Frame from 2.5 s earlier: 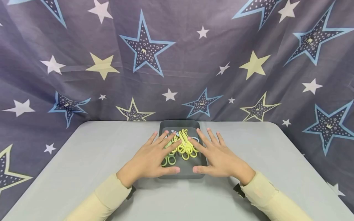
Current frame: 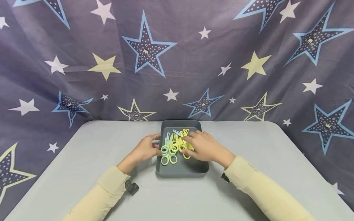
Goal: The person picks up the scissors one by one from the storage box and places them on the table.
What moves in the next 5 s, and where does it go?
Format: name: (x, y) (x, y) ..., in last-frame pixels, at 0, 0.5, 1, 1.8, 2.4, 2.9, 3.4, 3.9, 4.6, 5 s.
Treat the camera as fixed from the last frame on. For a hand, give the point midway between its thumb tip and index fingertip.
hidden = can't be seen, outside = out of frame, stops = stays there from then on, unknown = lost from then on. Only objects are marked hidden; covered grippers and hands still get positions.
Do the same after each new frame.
yellow scissors: (180, 143) (180, 143) (178, 142) (177, 141) (176, 142) (175, 139) (175, 137) (177, 138) (187, 127) (201, 120)
right hand: (178, 144) (174, 142) (169, 143) (169, 145) (170, 149) (172, 150) (174, 149) (175, 148) (184, 137) (195, 130)

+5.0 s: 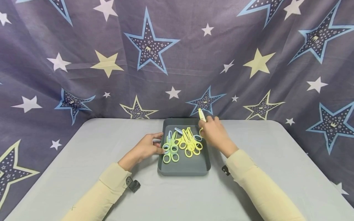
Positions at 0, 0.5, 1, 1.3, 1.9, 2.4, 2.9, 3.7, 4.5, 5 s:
yellow scissors: (203, 118) (213, 120) (214, 125) (213, 128) (213, 133) (212, 136) (214, 136) stops
yellow scissors: (192, 139) (192, 139) (192, 139) (192, 139) (192, 139) (192, 139) (192, 139) (192, 139) (189, 132) (190, 133)
right hand: (197, 129) (208, 129) (208, 132) (208, 134) (207, 137) (205, 133) (197, 130) (185, 143) stops

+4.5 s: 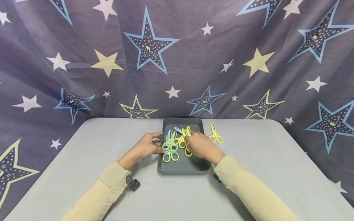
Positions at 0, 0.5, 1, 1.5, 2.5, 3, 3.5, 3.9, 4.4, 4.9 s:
yellow scissors: (189, 131) (190, 132) (185, 133) (185, 133) (184, 134) (184, 134) (184, 134) (185, 132) (193, 126) (205, 122)
right hand: (184, 144) (184, 145) (181, 144) (181, 144) (180, 142) (179, 142) (179, 145) (181, 143) (187, 135) (199, 131)

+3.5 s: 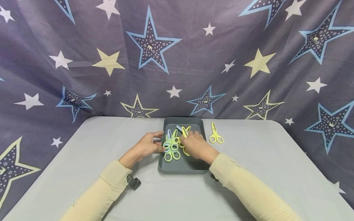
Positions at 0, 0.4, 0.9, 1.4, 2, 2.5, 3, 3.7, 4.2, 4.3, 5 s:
yellow scissors: (185, 133) (187, 132) (195, 125) (207, 121) (221, 120) (230, 122) (232, 127) (229, 130) stops
right hand: (179, 144) (182, 142) (188, 134) (200, 130) (214, 128) (221, 130) (223, 132) (220, 136) (220, 135) (220, 135) (213, 131)

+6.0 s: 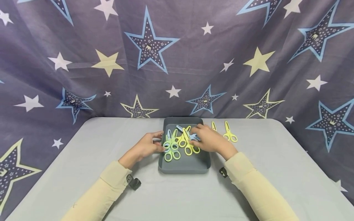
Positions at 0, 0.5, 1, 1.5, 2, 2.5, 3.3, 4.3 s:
right hand: (185, 139) (180, 145) (181, 147) stops

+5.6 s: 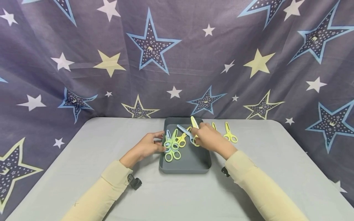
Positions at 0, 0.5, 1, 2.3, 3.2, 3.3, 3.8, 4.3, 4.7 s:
yellow scissors: (196, 128) (209, 124) (225, 124) (242, 129) (242, 133) (242, 133) stops
right hand: (191, 138) (204, 133) (219, 132) (235, 135) (233, 137) (234, 137) (234, 133) (219, 129) (206, 131)

